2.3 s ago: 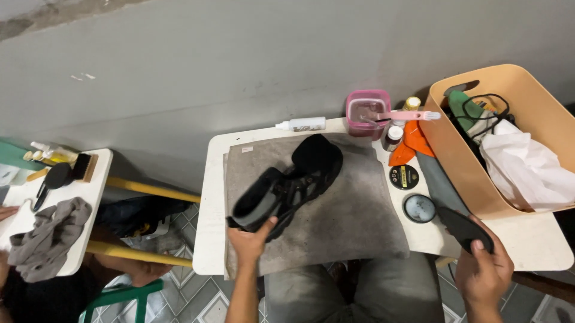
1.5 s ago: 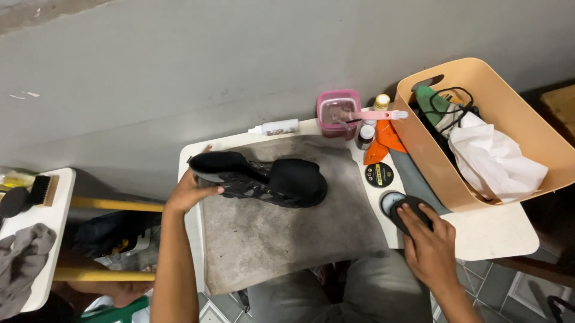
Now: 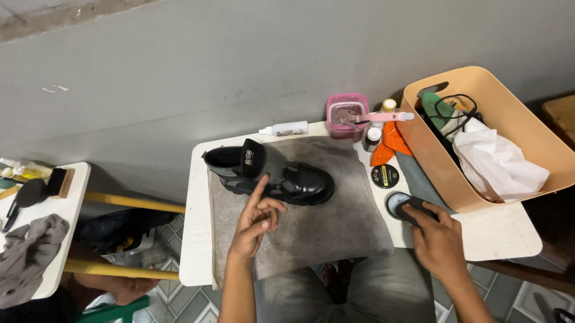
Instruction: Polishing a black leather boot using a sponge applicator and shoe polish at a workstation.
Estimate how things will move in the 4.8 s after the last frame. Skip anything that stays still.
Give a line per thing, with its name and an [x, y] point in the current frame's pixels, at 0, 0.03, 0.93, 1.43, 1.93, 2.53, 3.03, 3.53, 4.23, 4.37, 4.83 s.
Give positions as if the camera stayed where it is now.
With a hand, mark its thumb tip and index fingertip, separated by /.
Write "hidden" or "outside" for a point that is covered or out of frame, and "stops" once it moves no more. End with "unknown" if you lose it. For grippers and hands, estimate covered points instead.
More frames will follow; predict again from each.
round black sponge applicator: [417, 212] [418, 211] [305, 176] [303, 191] [309, 197] [339, 192] [317, 218] [330, 211] [334, 209] stops
left hand: [272, 220]/[267, 178] [272, 221]/[268, 179] [308, 230]/[290, 198] [306, 230]/[290, 199] [280, 224]/[281, 217] [300, 225]/[270, 196] [316, 239]/[300, 211] [291, 250]/[270, 220] [336, 277]/[323, 230] [321, 267]/[309, 225] [231, 239]/[194, 219]
right hand: [417, 227]/[407, 206] [419, 225]/[408, 205] [313, 181]/[300, 169] [306, 194]/[291, 184] [319, 215]/[299, 214] [339, 206]/[325, 186] [323, 227]/[307, 221] [334, 217]/[326, 202] [341, 214]/[332, 200] stops

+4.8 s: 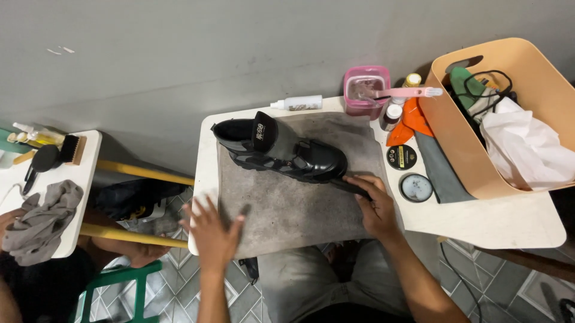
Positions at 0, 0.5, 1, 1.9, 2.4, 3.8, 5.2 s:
black leather boot: [279, 152] [279, 152] [279, 152] [279, 152] [278, 152] [299, 147] [299, 147]
round black sponge applicator: [351, 188] [384, 174] [379, 177] [377, 178] [377, 180] [438, 188] [303, 198]
left hand: [241, 215]/[204, 193] [387, 260]/[372, 206] [268, 213]/[230, 196] [275, 205]/[254, 186] [243, 131]/[227, 149] [270, 197]/[258, 170] [302, 215]/[277, 177]
right hand: [358, 193]/[349, 178] [398, 181]/[398, 169] [394, 184]/[391, 170] [391, 184]/[389, 170] [388, 186]/[387, 172] [433, 203]/[434, 178] [300, 218]/[287, 206]

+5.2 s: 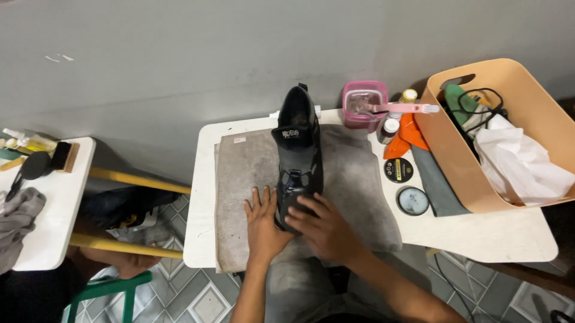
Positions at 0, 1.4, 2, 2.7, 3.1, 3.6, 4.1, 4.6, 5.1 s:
round black sponge applicator: [302, 212] [298, 229] [342, 196] [327, 194] [406, 196] [414, 202] stops
left hand: [299, 228]/[275, 190] [282, 230]/[274, 189] [309, 229]/[275, 189] [309, 229]/[277, 187] [309, 230]/[276, 189] [311, 228]/[278, 189] [313, 231]/[280, 189] [304, 229]/[276, 189] [256, 228]/[227, 200]
right hand: [299, 231]/[285, 220] [304, 245]/[289, 237] [345, 206]/[340, 190] [326, 200]/[316, 189] [412, 203]/[407, 189] [371, 244]/[380, 210] [326, 222]/[334, 185] [348, 249]/[344, 213] [381, 290]/[383, 234]

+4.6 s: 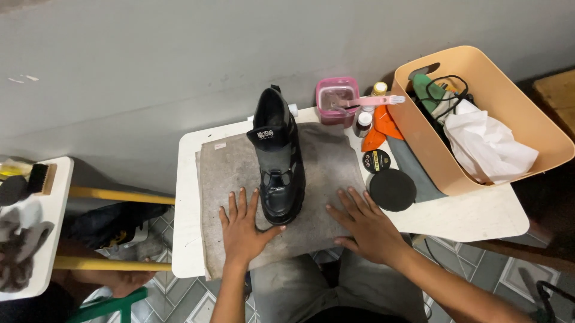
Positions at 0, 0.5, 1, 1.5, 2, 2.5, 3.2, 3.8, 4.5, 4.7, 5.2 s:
round black sponge applicator: [392, 189] [392, 189] [392, 189] [392, 189] [389, 189] [400, 194] [396, 192] [397, 189] [279, 162] [289, 172] [288, 164]
left hand: [288, 227]/[257, 189] [240, 231]/[210, 206] [269, 251]/[235, 218] [235, 255]/[195, 232] [286, 181]/[233, 155] [253, 153]/[246, 155] [267, 156]/[263, 138] [246, 160]/[249, 157] [259, 144]/[259, 152] [263, 141]/[263, 150] [260, 142]/[263, 149]
right hand: [332, 241]/[326, 206] [367, 277]/[365, 223] [313, 244]/[314, 201] [372, 229]/[374, 207] [368, 203]/[385, 186] [385, 201]/[402, 190] [376, 199]/[388, 183] [391, 199]/[392, 180] [282, 179]/[269, 166] [298, 191]/[282, 176] [292, 180]/[278, 170]

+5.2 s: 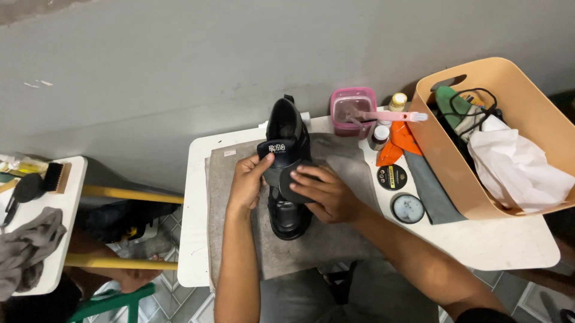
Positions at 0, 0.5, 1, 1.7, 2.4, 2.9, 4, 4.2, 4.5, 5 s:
round black sponge applicator: [300, 182] [313, 196] [300, 190] [297, 189] [292, 195] [288, 192] [297, 187] [304, 197] [306, 184] [309, 190]
right hand: [304, 199]/[290, 187] [322, 209]/[307, 196] [312, 208]/[296, 193] [302, 211]/[286, 191] [301, 219]/[281, 202] [288, 210]/[272, 197] [298, 205]/[285, 196] [305, 210]/[298, 205] [311, 196]/[299, 191] [317, 202]/[303, 198]

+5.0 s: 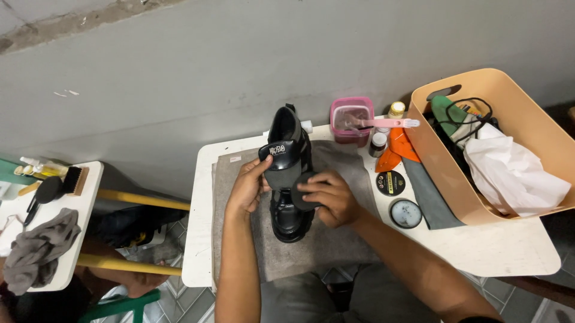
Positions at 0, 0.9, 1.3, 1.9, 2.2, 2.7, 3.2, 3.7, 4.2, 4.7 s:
round black sponge applicator: [308, 191] [301, 197] [318, 174] [306, 193] [329, 156] [315, 169] [314, 165] [309, 179] [304, 166] [316, 166]
left hand: [275, 150]/[277, 163] [276, 154]/[280, 163] [273, 157]/[280, 164] [275, 158]/[280, 165] [277, 221]/[288, 201] [256, 184]/[268, 187] [267, 165]/[264, 157] [265, 166]/[262, 158] [252, 162]/[260, 158] [255, 161]/[260, 159]
right hand: [316, 203]/[302, 200] [294, 205]/[293, 196] [314, 176]/[312, 165] [306, 197]/[302, 184] [327, 159]/[327, 141] [313, 171]/[309, 159] [312, 168]/[309, 151] [311, 178]/[301, 170] [307, 189]/[292, 165] [318, 170]/[305, 162]

